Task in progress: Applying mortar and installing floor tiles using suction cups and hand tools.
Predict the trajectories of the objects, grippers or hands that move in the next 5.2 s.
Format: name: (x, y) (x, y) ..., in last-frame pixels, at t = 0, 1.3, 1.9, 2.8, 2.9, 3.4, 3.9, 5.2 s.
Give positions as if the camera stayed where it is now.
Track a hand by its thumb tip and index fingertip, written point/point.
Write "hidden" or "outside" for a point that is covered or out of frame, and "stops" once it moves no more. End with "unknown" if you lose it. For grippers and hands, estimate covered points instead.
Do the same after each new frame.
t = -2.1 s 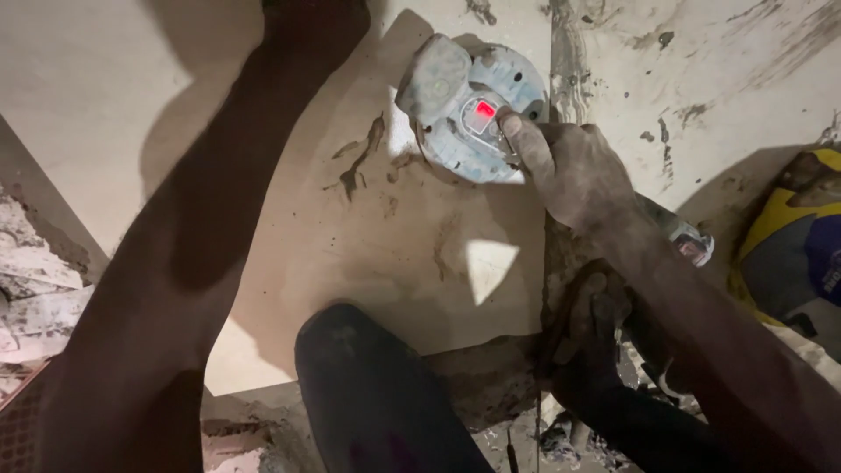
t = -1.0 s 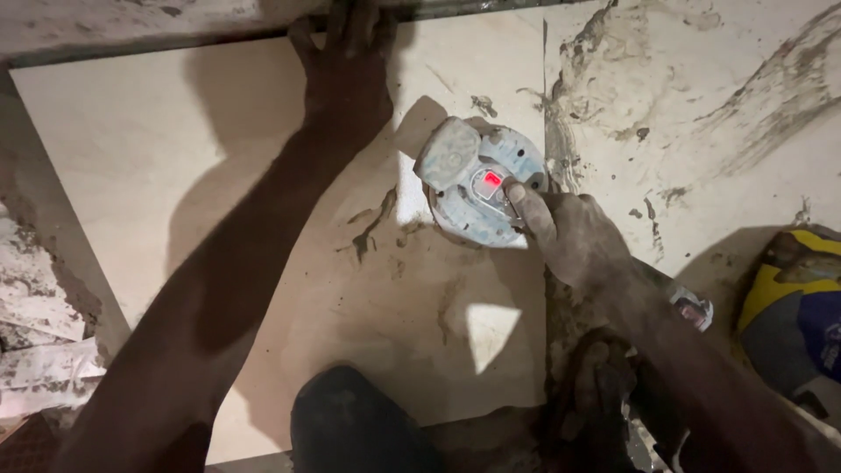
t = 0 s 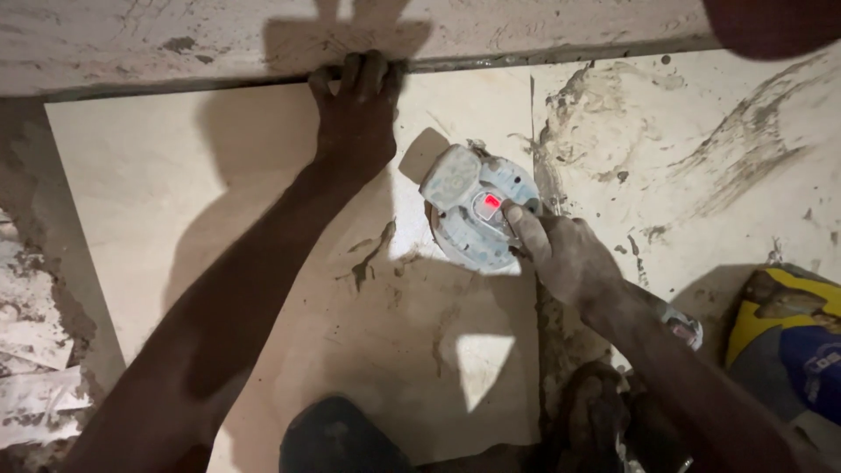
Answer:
grey-blue cordless suction tile vibrator: (528, 230) (528, 219) (537, 210) (539, 202) (541, 207) (541, 203) stops
left hand: (389, 112)/(396, 66) (398, 123)/(402, 80) (394, 118)/(389, 74) (394, 118)/(398, 82) (403, 119)/(402, 83) stops
right hand: (522, 209)/(521, 244) (515, 197)/(534, 251) (526, 189)/(530, 214) (530, 183)/(531, 209) (531, 183)/(533, 210) (531, 178)/(541, 222) (528, 181)/(548, 223) (524, 183)/(541, 221)

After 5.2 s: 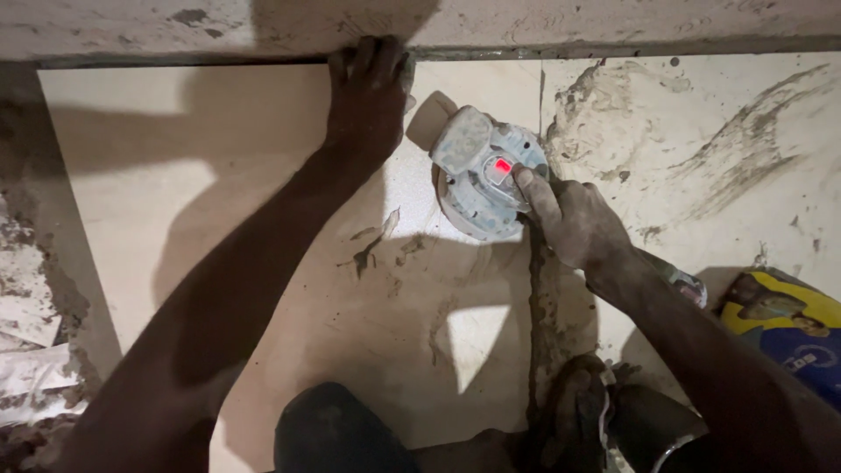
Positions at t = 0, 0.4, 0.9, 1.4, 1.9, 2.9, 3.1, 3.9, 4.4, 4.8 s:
grey-blue cordless suction tile vibrator: (535, 197) (535, 196) (540, 185) (539, 180) (531, 188) (528, 184) (528, 184) (527, 187) (526, 186) (526, 195)
left hand: (405, 100)/(406, 54) (402, 91)/(406, 50) (397, 79)/(396, 39) (387, 72)/(384, 30) (391, 87)/(392, 53) (393, 86)/(392, 50) (392, 86)/(393, 50) (390, 86)/(389, 49) (400, 85)/(396, 49) (404, 90)/(402, 52)
right hand: (526, 175)/(540, 216) (526, 172)/(539, 212) (529, 163)/(539, 200) (530, 155)/(540, 188) (522, 167)/(536, 204) (519, 159)/(539, 217) (519, 157)/(537, 217) (517, 165)/(536, 206) (516, 163)/(536, 211) (517, 168)/(534, 219)

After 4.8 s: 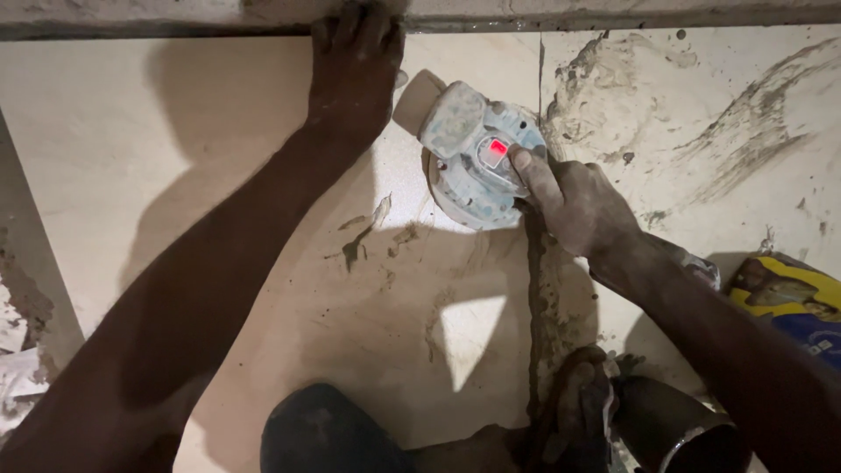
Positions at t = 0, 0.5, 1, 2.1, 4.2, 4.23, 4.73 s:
grey-blue cordless suction tile vibrator: (534, 181) (535, 183) (515, 164) (520, 180) (551, 308) stops
left hand: (395, 70)/(392, 27) (386, 63)/(382, 30) (369, 58)/(365, 16) (376, 71)/(373, 28) (376, 105)/(371, 107) (376, 105)/(371, 107) (380, 172)/(373, 172)
right hand: (524, 152)/(541, 206) (527, 157)/(541, 222) (503, 144)/(525, 194) (503, 155)/(520, 202) (511, 323)/(538, 307) stops

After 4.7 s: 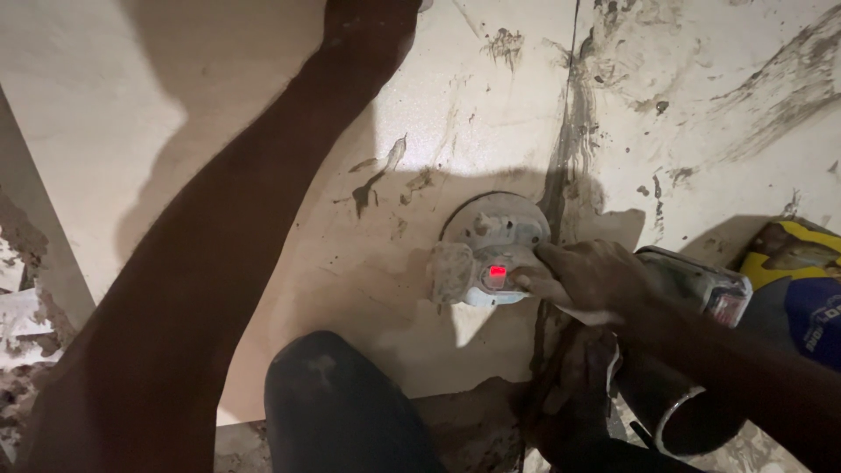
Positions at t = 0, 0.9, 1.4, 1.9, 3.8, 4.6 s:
grey-blue cordless suction tile vibrator: (561, 269) (565, 272) (568, 273) (568, 265) (811, 280) (811, 280)
left hand: (394, 113)/(385, 112) (402, 189)/(390, 184) unknown
right hand: (519, 281)/(543, 269) (527, 282)/(551, 268) (527, 283)/(550, 266) (530, 276)/(552, 269) outside (493, 425)/(538, 391)

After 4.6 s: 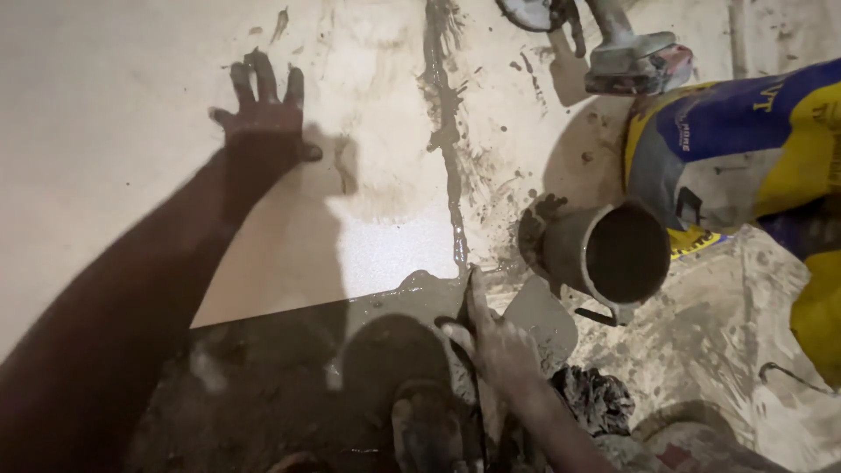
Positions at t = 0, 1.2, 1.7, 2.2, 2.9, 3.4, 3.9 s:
left hand: (320, 160)/(293, 70) (303, 185)/(296, 83) (303, 179)/(299, 87) (308, 219)/(288, 138) (313, 245)/(292, 154) (224, 224)/(270, 186) (194, 267)/(212, 228)
right hand: (447, 332)/(480, 273) outside (421, 125)/(416, 114) (460, 284)/(441, 254) (427, 303)/(423, 275) (451, 306)/(452, 267) unknown

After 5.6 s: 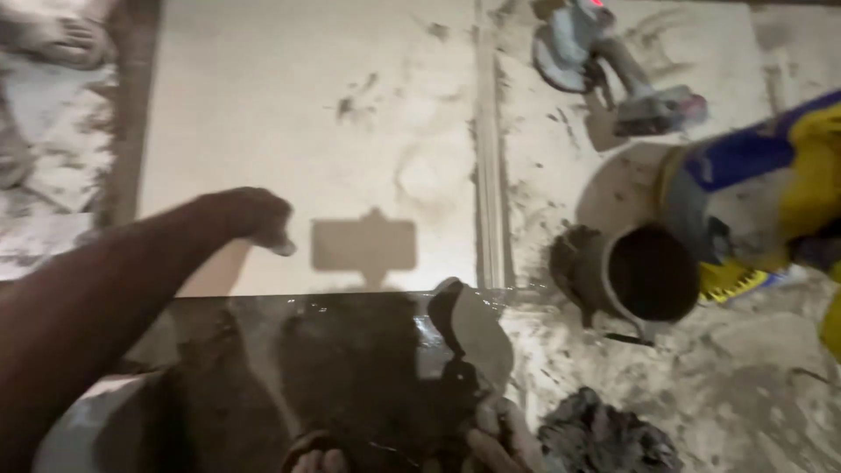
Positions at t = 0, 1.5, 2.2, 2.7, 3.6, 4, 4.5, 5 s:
mortar-covered hand trowel: (484, 348) (345, 357) (305, 330) (470, 344) (482, 348) (370, 362) (481, 298) (473, 314)
left hand: (286, 253)/(270, 236) (277, 235)/(293, 198) (269, 229)/(282, 219) (270, 225)/(287, 205) (273, 246)/(275, 219) (261, 251)/(270, 211) (261, 256)/(273, 210) (267, 249)/(276, 202)
right hand: (483, 444)/(488, 426) (379, 423)/(389, 386) (366, 377)/(377, 344) (504, 424)/(516, 397) (500, 396)/(489, 404) (396, 456)/(395, 441) (472, 346)/(473, 357) (453, 378)/(456, 376)

